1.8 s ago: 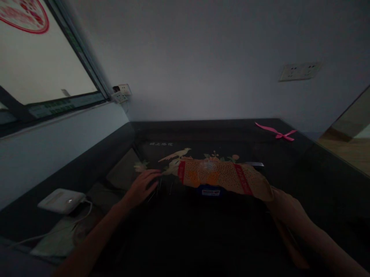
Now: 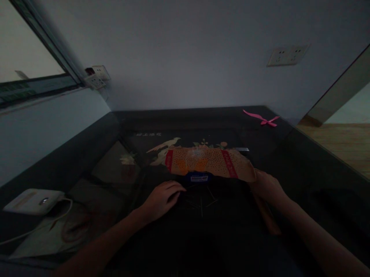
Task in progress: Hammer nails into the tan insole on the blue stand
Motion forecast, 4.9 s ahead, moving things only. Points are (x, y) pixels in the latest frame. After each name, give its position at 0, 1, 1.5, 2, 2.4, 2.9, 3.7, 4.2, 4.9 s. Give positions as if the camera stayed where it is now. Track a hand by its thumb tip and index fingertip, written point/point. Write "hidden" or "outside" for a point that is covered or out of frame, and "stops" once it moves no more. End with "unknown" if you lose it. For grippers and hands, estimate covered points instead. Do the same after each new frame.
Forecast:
wooden-handled hammer: (254, 186) (255, 186) (255, 187) (257, 187) (256, 188) (257, 189) (268, 185) (281, 146) (220, 142)
thin steel nail: hidden hidden (200, 192) (184, 156) (186, 157) (187, 160) (188, 158) (189, 156) (190, 155)
left hand: (179, 193)/(187, 192) (188, 191)/(192, 190) (194, 193)/(199, 193) (178, 156)/(181, 156) (183, 152)/(182, 150) (183, 155)/(184, 154) (184, 157)/(186, 157) stops
right hand: (249, 178)/(245, 177) (248, 177)/(244, 176) (249, 177)/(244, 176) (250, 178)/(245, 176) (251, 179)/(244, 176) (251, 179)/(244, 172) (252, 172)/(248, 165) (271, 143)/(267, 139) (225, 151)/(226, 154)

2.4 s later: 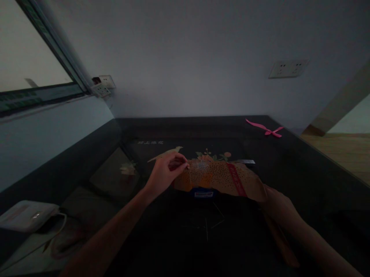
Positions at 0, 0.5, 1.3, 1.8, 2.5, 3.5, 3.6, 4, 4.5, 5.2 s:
wooden-handled hammer: (265, 206) (266, 207) (278, 204) (294, 165) (228, 158) (220, 167) (222, 164) (227, 163) (277, 190) (277, 193)
left hand: (187, 166)/(186, 164) (187, 169)/(188, 168) (187, 171)/(190, 170) (188, 170)/(188, 171) (188, 170)/(188, 172) (188, 171)/(187, 173) (188, 171)/(187, 173) (188, 171)/(187, 174) (186, 168)/(188, 170) (170, 171)/(173, 165)
right hand: (259, 195)/(250, 191) (259, 195)/(251, 187) (260, 188)/(254, 179) (283, 161)/(276, 155) (234, 170)/(235, 172) (227, 175)/(229, 180) (227, 173)/(230, 179) (228, 172)/(233, 179) (268, 190)/(266, 191) (269, 202)/(267, 201)

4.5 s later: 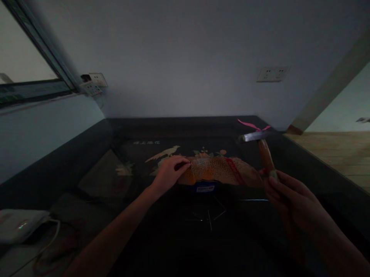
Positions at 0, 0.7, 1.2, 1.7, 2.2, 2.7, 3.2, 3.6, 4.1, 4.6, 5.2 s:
wooden-handled hammer: (273, 177) (272, 180) (271, 180) (273, 179) (274, 180) (277, 180) (276, 181) (271, 179) (270, 179) (270, 179) (258, 174)
thin steel nail: hidden hidden hidden hidden hidden hidden (217, 214) (198, 160) (197, 161) (197, 162) (197, 165)
left hand: (189, 164)/(191, 166) (174, 166)/(178, 160) (188, 211)/(192, 207) (187, 208)/(189, 209) (194, 208)/(198, 208) (201, 206)/(204, 207) (209, 207)/(216, 209) (197, 158)/(197, 157) (196, 162)/(196, 158) (196, 162)/(196, 158) (194, 165)/(196, 164)
right hand: (266, 177)/(264, 180) (266, 189)/(263, 189) (269, 189)/(258, 184) (271, 190)/(262, 185) (270, 190)/(263, 186) (273, 188)/(263, 181) (270, 188)/(261, 183) (268, 188)/(258, 182) (268, 189)/(258, 184) (267, 188)/(259, 186) (253, 185)/(245, 175)

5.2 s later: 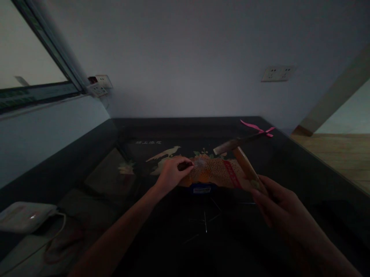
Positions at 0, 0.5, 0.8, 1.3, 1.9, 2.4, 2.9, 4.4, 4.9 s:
wooden-handled hammer: (253, 178) (228, 163) (222, 169) (224, 164) (220, 165) (214, 174) (217, 166) (295, 184) (288, 186)
left hand: (191, 167)/(193, 166) (191, 167)/(192, 167) (191, 167)/(192, 167) (191, 168)/(191, 168) (187, 168)/(187, 167) (188, 167)/(188, 168) (188, 169)/(188, 169) (188, 198)/(194, 200) (186, 211)/(191, 212)
right hand: (247, 190)/(241, 179) (231, 177)/(225, 173) (230, 184)/(221, 177) (230, 181)/(221, 175) (226, 180)/(217, 175) (224, 186)/(215, 180) (224, 184)/(215, 179) (283, 181)/(279, 180) (279, 182)/(273, 181)

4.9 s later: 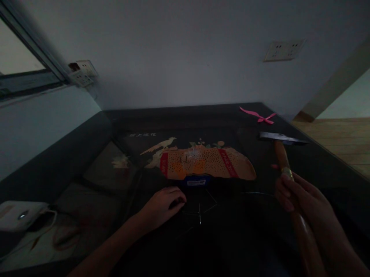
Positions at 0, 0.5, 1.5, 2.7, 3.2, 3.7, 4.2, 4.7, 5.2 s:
wooden-handled hammer: (288, 177) (280, 180) (265, 185) (267, 187) (262, 186) (258, 185) (259, 187) (262, 186) (267, 183)
thin steel nail: (191, 212) (191, 212) hidden (192, 207) (191, 150) (192, 155) (191, 156) stops
left hand: (181, 204)/(185, 204) (181, 212)/(183, 213) (186, 210)/(186, 209) (184, 200)/(188, 201) (189, 152)/(191, 146) (191, 157)/(194, 153) (190, 158)/(191, 153) (191, 159)/(191, 158) (191, 159)/(191, 159)

